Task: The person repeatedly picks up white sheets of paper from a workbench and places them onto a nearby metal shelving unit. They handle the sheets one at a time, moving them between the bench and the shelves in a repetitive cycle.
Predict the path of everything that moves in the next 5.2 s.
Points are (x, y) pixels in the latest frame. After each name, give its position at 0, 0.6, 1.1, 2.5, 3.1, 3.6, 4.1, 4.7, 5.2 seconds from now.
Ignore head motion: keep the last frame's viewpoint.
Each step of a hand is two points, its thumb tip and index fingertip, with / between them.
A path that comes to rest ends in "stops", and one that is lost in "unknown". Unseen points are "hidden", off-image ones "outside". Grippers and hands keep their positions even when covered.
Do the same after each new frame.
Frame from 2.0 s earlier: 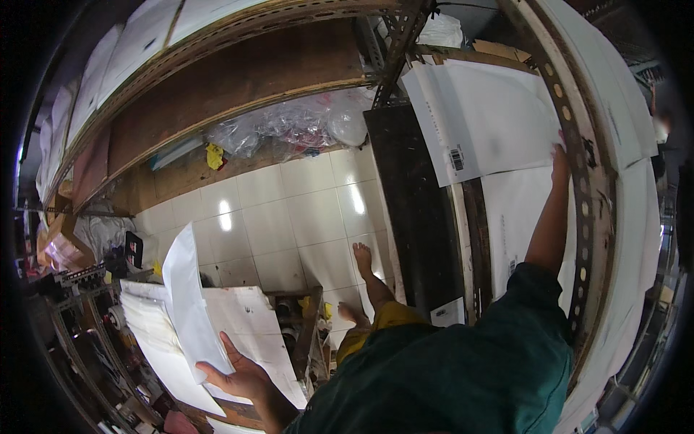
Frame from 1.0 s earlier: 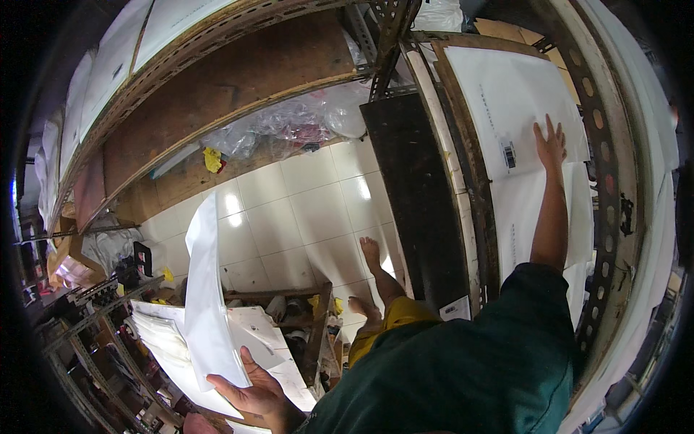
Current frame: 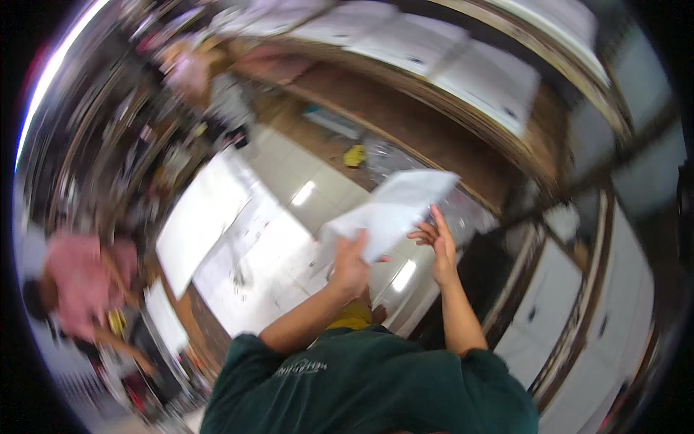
white sheet with barcode: (388, 215) (374, 197) (332, 169) (327, 137) outside (545, 17) (539, 2) stops
white sheet with barcode: hidden hidden (149, 337) (171, 308) (173, 305) (237, 250) (269, 229) (317, 133) (351, 96)
left hand: (365, 229)/(371, 220) (291, 248)/(301, 250) (261, 276)/(267, 276) (208, 314)/(204, 317) (205, 306)/(198, 309) (213, 270)/(212, 274) (232, 208)/(232, 213) (302, 127)/(292, 116) (350, 105)/(345, 98)
right hand: (446, 234)/(443, 209) (425, 162)/(431, 142) (366, 126)/(355, 114) (390, 111)/(376, 107) outside (596, 10)/(589, 0) (536, 2)/(545, 0) outside (343, 74)/(331, 62)

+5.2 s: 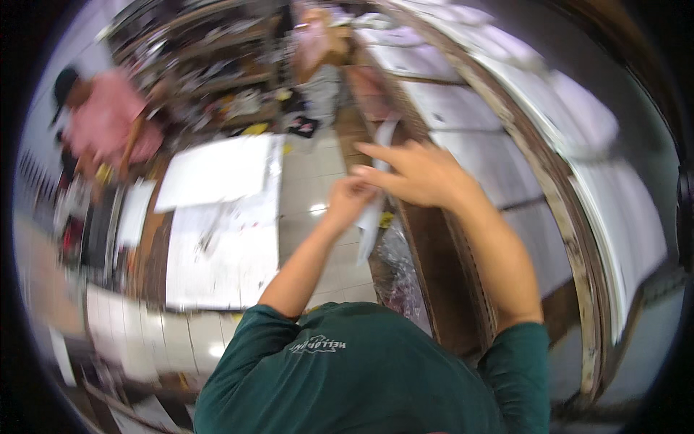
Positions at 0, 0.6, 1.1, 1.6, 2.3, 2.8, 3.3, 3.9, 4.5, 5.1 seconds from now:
white sheet with barcode: (375, 190) (375, 245) (366, 214) (326, 189) (374, 83) (536, 82) (542, 93) (495, 39) stops
white sheet with barcode: hidden hidden (101, 208) (101, 208) (178, 179) (195, 179) (236, 146) (292, 33) (312, 92) (349, 110)
left hand: (376, 191)/(378, 182) (305, 251)/(300, 244) (197, 237)/(206, 235) (168, 246)/(177, 253) (172, 241)/(177, 242) (190, 226)/(194, 226) (198, 199)/(203, 198) (239, 156)/(246, 152) (337, 137)/(338, 134) (273, 214)/(276, 221)
right hand: (372, 172)/(380, 147) (399, 224)/(395, 212) (407, 189)/(406, 170) (383, 170)/(378, 166) (425, 65)/(406, 56) (611, 95)/(605, 85) (595, 105)/(594, 94) (554, 74)/(558, 63) (344, 120)/(339, 113) (370, 107)/(364, 98)

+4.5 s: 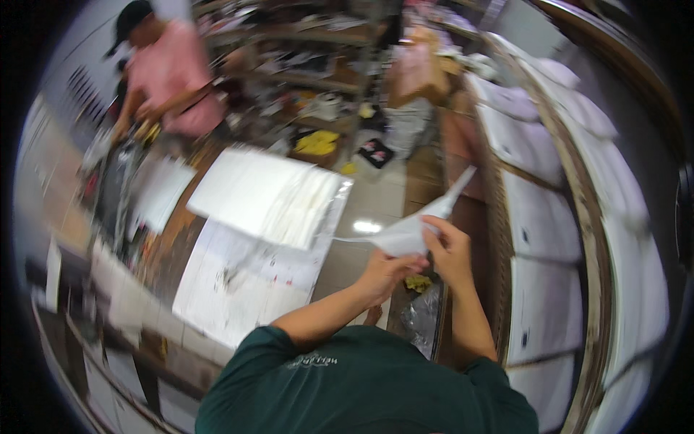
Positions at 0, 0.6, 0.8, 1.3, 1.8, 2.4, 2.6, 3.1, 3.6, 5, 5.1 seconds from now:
white sheet with barcode: (414, 228) (438, 203) (446, 181) (469, 182) (442, 201) (411, 195) (408, 195) (442, 123) (570, 122) (603, 157) (603, 157)
white sheet with barcode: hidden hidden hidden hidden hidden (154, 183) (154, 183) (190, 186) (202, 166) (355, 106) (362, 110)
left hand: (416, 257)/(418, 248) (311, 277)/(312, 282) (303, 272)/(303, 275) (284, 225)/(285, 229) (271, 220)/(273, 222) (220, 243)/(210, 250) (212, 251)/(193, 247) (199, 243)/(197, 245) (187, 219)/(187, 223) (273, 108)/(276, 105) (289, 106)/(291, 98)
right hand: (432, 234)/(430, 218) (458, 188)/(455, 173) (457, 189)/(451, 173) (461, 195)/(459, 183) (464, 205)/(461, 193) (448, 182)/(442, 171) (453, 178)/(448, 169) (474, 117)/(465, 100) (646, 138)/(646, 125) (614, 176)/(616, 176) (620, 154)/(622, 150)

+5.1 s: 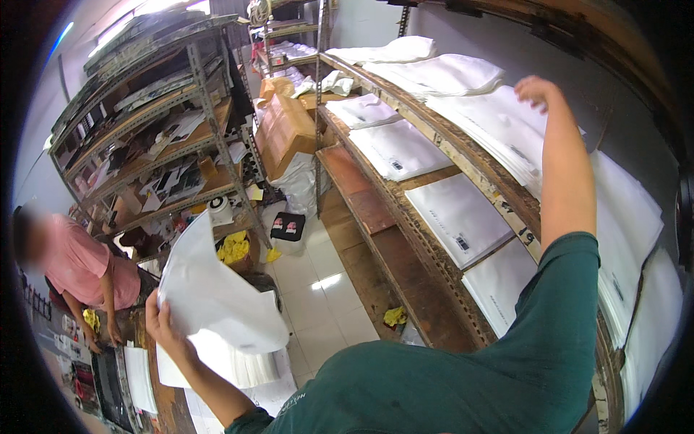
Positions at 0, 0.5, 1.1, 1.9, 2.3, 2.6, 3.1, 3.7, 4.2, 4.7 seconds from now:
white sheet with barcode: (215, 295) (260, 231) (312, 232) (297, 227) (299, 228) (277, 189) (303, 97) (461, 95) (459, 101) (458, 102)
white sheet with barcode: hidden hidden (118, 373) (118, 373) (118, 373) (145, 391) (144, 349) (156, 282) (178, 272) (181, 253)
left hand: (164, 302)/(161, 288) (303, 247)/(299, 232) (263, 320)/(249, 322) (168, 366)/(177, 364) (160, 388)/(169, 379) (150, 392)/(155, 390) (152, 365)/(156, 372) (152, 284)/(151, 290) (151, 279)/(148, 277) (147, 256)/(146, 253)
right hand: (519, 102)/(519, 94) (292, 226)/(291, 224) (325, 209)/(317, 205) (321, 192)/(313, 188) (315, 186)/(311, 183) (299, 163)/(295, 160) (341, 47)/(338, 36) (511, 74)/(509, 65) (509, 75)/(504, 69) (501, 77)/(499, 71)

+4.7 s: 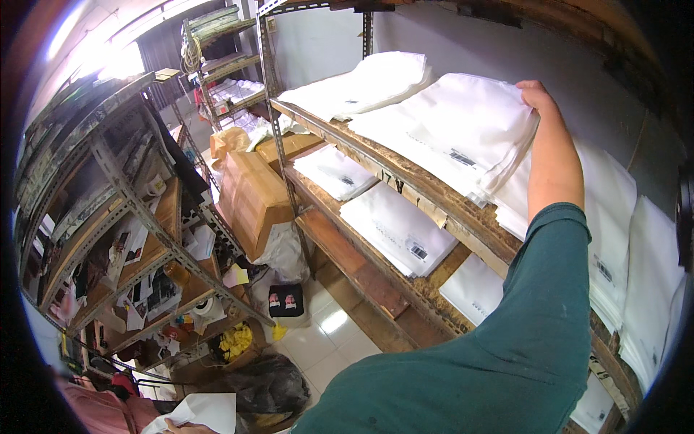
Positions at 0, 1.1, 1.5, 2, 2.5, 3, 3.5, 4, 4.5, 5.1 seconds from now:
white sheet with barcode: (464, 128) (430, 139) (430, 139) (430, 139) (430, 139) (430, 139) (430, 139) (430, 139) (430, 139) hidden
white sheet with barcode: (201, 413) (265, 372) (287, 351) (305, 325) (248, 300) (281, 132) (386, 86) (386, 90) (323, 109) (323, 109)
white sheet with barcode: hidden hidden outside outside outside outside (191, 423) (176, 368) (200, 333) (241, 359)
left hand: (169, 428)/(165, 422) (243, 399)/(245, 386) outside outside outside outside outside (155, 386)/(138, 376) (170, 324)/(147, 323) (223, 349)/(208, 361)
right hand: (525, 95)/(517, 85) (261, 342)/(251, 340) (289, 305)/(286, 306) (308, 282)/(297, 286) (254, 244)/(240, 246) (306, 38)/(295, 30) (430, 46)/(431, 38) (426, 54)/(432, 48) (181, 173)/(174, 167) (258, 319)/(241, 328)

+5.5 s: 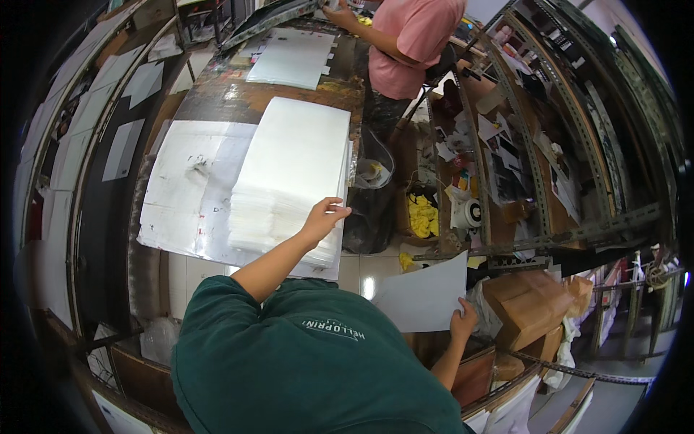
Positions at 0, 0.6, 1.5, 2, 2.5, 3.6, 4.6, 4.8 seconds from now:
white sheet with barcode: (423, 297) (433, 279) (468, 292) (493, 322) (516, 374) (498, 415) (515, 426) (515, 426)
white sheet with barcode: (293, 54) (293, 54) (280, 87) (290, 90) (315, 76) (457, 219) (458, 285) (458, 304)
left hand: (349, 211)/(343, 203) (328, 179)/(325, 176) (270, 121)/(260, 113) (271, 122)/(269, 117) (283, 95)/(277, 88) (459, 177)/(465, 166) (454, 234)/(440, 200) (414, 232)/(404, 207)
right hand: (460, 311)/(461, 299) (473, 295)/(477, 286) (473, 328)/(488, 312) (490, 356)/(513, 343) (523, 423)/(536, 423) outside (470, 316)/(484, 298) (455, 321)/(474, 299)

